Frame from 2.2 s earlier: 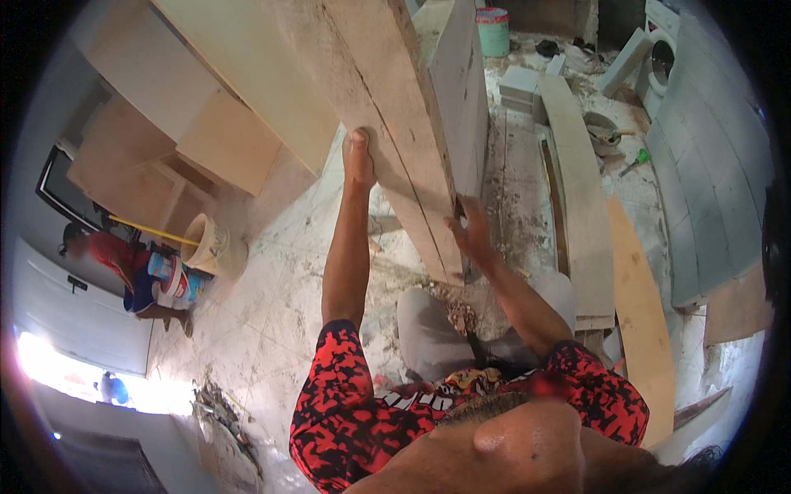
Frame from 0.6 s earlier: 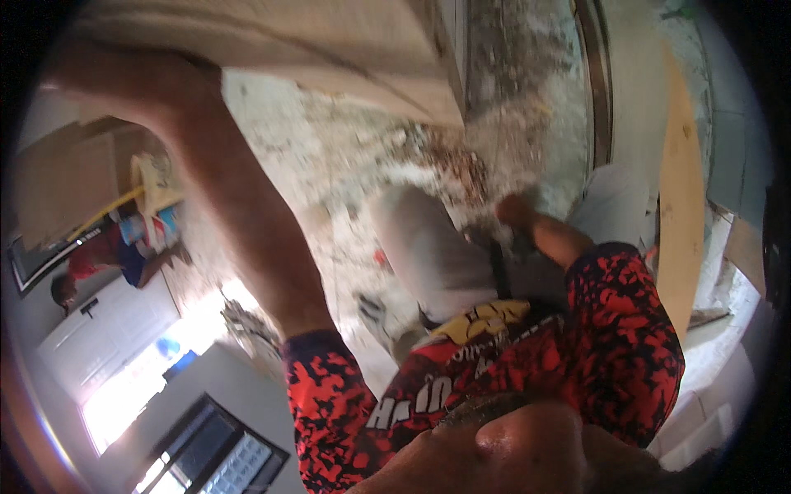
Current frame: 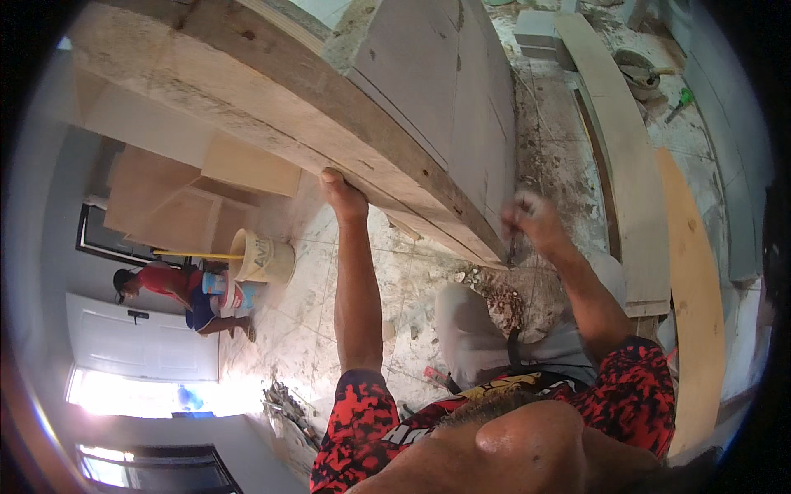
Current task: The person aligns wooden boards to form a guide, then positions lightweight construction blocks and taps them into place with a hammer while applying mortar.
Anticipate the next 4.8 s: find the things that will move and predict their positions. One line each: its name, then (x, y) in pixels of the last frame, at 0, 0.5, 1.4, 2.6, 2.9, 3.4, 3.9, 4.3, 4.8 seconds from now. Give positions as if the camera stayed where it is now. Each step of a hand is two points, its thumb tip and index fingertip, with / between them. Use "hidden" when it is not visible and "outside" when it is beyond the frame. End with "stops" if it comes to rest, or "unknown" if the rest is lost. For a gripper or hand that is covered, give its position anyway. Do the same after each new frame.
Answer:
long wooden beam: (352, 154) (340, 135) (338, 134) (339, 134) (340, 134) (345, 130) stops
small metal nail: (510, 245) (363, 86) (342, 117) (345, 97) (342, 98) (355, 73) (343, 99) (347, 94) (490, 167)
left hand: (323, 178)/(328, 146) (318, 171)/(334, 137) (326, 166)/(346, 146) (324, 165)/(337, 137) (322, 162)/(344, 147) (325, 160)/(339, 134) stops
right hand: (506, 217)/(509, 219) (377, 100)/(373, 92) (360, 116)/(360, 108) (358, 101)/(358, 92) (359, 102)/(359, 94) (364, 93)/(362, 87) (362, 100)/(360, 96) (365, 95)/(364, 91) (504, 183)/(496, 169)

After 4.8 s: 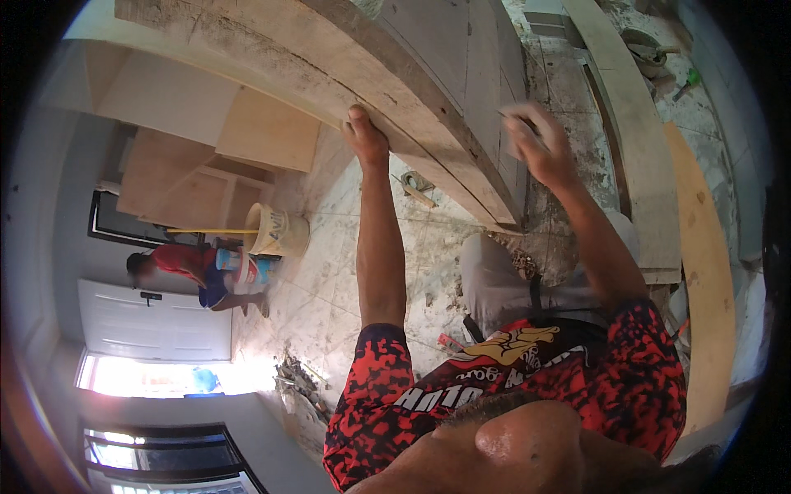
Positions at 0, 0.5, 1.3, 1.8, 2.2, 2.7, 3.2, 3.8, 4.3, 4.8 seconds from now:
long wooden beam: (371, 86) (381, 78) (373, 86) (379, 82) (382, 79) (376, 76) (367, 107) (318, 155) (394, 205) (523, 227)
left hand: (349, 111)/(361, 94) (352, 106)/(369, 91) (349, 112)/(364, 103) (355, 108)/(371, 106) (355, 107)/(371, 101) (358, 106)/(374, 112) (342, 142)/(352, 120) (265, 185)/(276, 151) (302, 209)/(309, 175) (472, 227)/(489, 215)
right hand: (515, 125)/(507, 115) (558, 241)/(558, 234) (586, 211)/(586, 203) (642, 289)/(639, 290) (625, 295)/(621, 296) (627, 284)/(623, 285) (536, 207)/(540, 171) (474, 222)/(472, 195) (517, 231)/(506, 188) (647, 277)/(643, 240)

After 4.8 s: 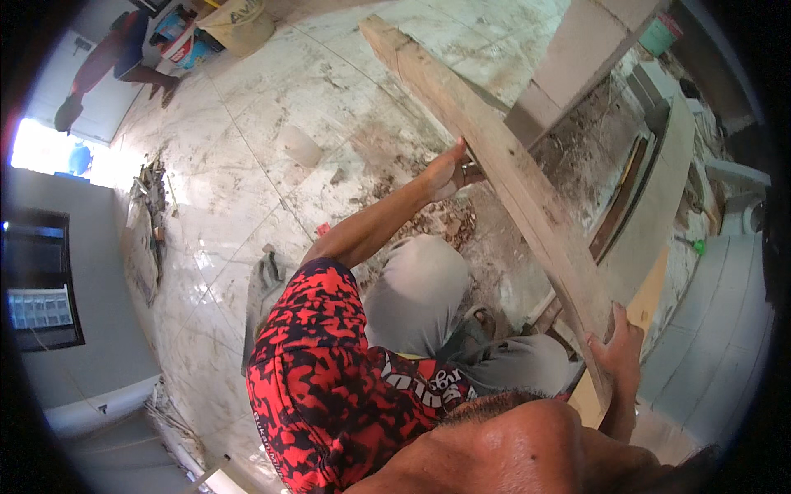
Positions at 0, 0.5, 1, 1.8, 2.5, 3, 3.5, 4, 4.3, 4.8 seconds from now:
long wooden beam: (519, 185) (529, 305) (546, 324) (546, 321) (548, 351) (548, 339) (531, 311) (531, 307) (521, 292) (511, 271)
wide grey plywood board: (655, 204) (655, 204) (655, 204) (655, 204) (655, 204) (655, 204) (655, 204) (642, 243) (635, 244) (596, 213)
orange-handled claw hammer: (550, 398) (550, 398) (550, 398) (550, 398) (533, 406) (484, 414) hidden hidden hidden hidden
left hand: (462, 138)/(484, 144) (471, 237)/(480, 238) (485, 269)/(497, 273) (489, 300)/(487, 307) (485, 270)/(501, 247) (481, 266)/(499, 242) (475, 258)/(488, 233) (470, 248)/(480, 220) (459, 236)/(465, 203) (460, 225)/(470, 195)
right hand: (593, 338)/(615, 305) (562, 388)/(579, 361) (581, 397)/(596, 378) (581, 388)/(599, 368) (534, 404)/(535, 411) (458, 427)/(466, 432) (611, 337)/(621, 336) (621, 300)/(631, 307) (647, 280)/(643, 283) (606, 240)/(602, 241)

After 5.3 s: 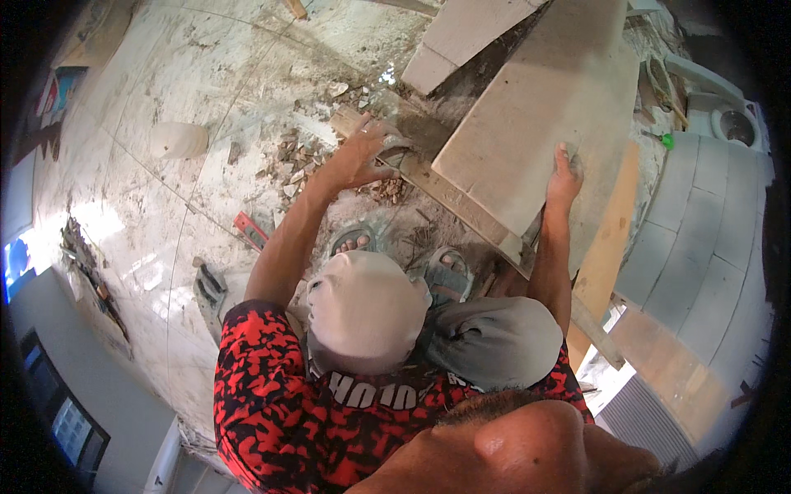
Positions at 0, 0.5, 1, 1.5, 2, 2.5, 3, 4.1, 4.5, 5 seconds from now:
long wooden beam: (488, 228) (482, 221) (477, 221) (475, 226) (490, 228) (476, 235) (473, 234) (467, 231) stops
wide grey plywood board: (538, 105) (528, 78) (524, 106) (519, 108) (536, 79) (520, 114) (509, 122) (506, 136) stops
left hand: (393, 175)/(406, 141) (396, 176)/(410, 144) (400, 174)/(414, 144) (407, 184)/(419, 155) (413, 187)/(422, 155) (418, 187)/(426, 154) (421, 187)/(425, 146) (423, 190)/(413, 141) (422, 192)/(412, 146) (407, 181)/(403, 136)
right hand: (563, 145)/(559, 146) (551, 126)/(549, 127) (549, 142)/(550, 142) (540, 153)/(545, 155) (521, 165)/(520, 164) (525, 172)/(518, 168) (522, 172)/(520, 168) (519, 190)/(530, 182) (519, 193)/(528, 182) (525, 188)/(527, 180)

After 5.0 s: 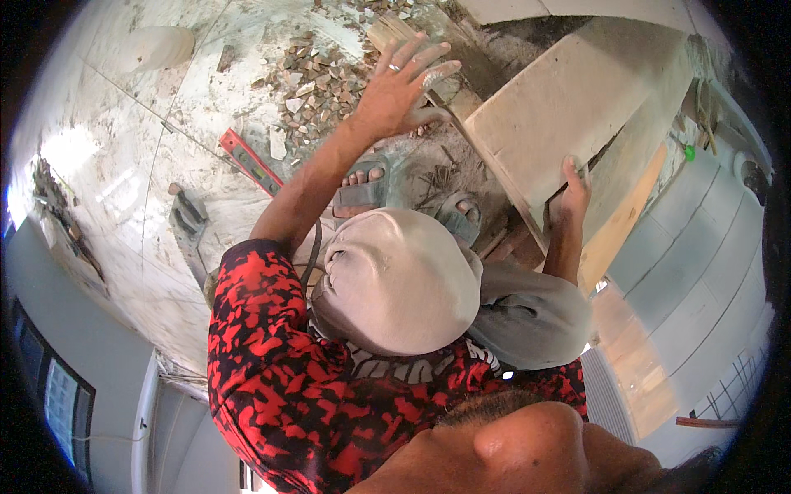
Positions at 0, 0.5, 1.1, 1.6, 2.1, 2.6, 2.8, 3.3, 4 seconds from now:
long wooden beam: (507, 188) (524, 192) (520, 211) (512, 208) (505, 212) (499, 182) (494, 166) (489, 160) (487, 157)
wide grey plywood board: (571, 105) (628, 158) (597, 141) (606, 118) (613, 135) (600, 148) (603, 151) (596, 153) (595, 152)
left hand: (448, 117)/(459, 67) (437, 109)/(450, 65) (477, 172)/(500, 134) (483, 171)/(507, 142) (471, 167)/(497, 141) (472, 161)/(487, 121) (477, 163)/(491, 122) (486, 175)/(503, 129) (489, 176)/(499, 129)
right hand: (569, 160)/(569, 149) (628, 227)/(629, 217) (592, 196)/(596, 189) (598, 163)/(593, 160) (598, 180)/(595, 183) (601, 179)/(599, 181) (610, 188)/(606, 185) (605, 182)/(603, 180) (604, 182)/(601, 180)

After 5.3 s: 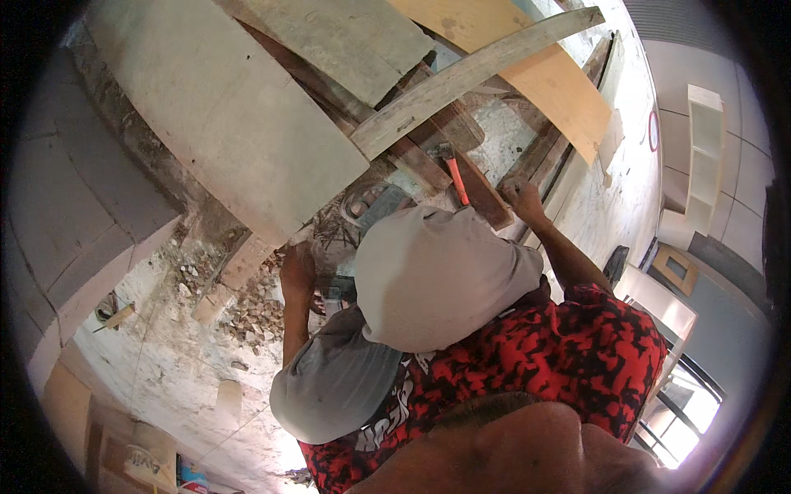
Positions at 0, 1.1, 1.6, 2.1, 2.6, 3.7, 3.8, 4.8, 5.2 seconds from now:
wide grey plywood board: (210, 99) (210, 99) (210, 99) (210, 99) (210, 99) (210, 99) (210, 99) (226, 103) (235, 102)
orange-handled claw hammer: (456, 178) hidden hidden (384, 62) (317, 137) (330, 158) (327, 154) (326, 133) (329, 143)
small metal nail: hidden (235, 230) (228, 249) (263, 213) (275, 218) (276, 223) (277, 224) hidden hidden
left hand: (308, 254)/(303, 246) (238, 238)/(238, 227) (229, 257)/(231, 246) (268, 221)/(262, 210) (284, 219)/(272, 213) (285, 224)/(270, 215) (284, 223)/(269, 214) (251, 176)/(252, 164) (258, 175)/(261, 169)
right hand: (506, 184)/(507, 177) (510, 171)/(516, 163) (539, 124)/(541, 117) (392, 107)/(389, 81) (369, 178)/(342, 131) (379, 152)/(351, 133) (378, 152)/(354, 128) (378, 139)/(367, 115) (372, 147)/(361, 123)

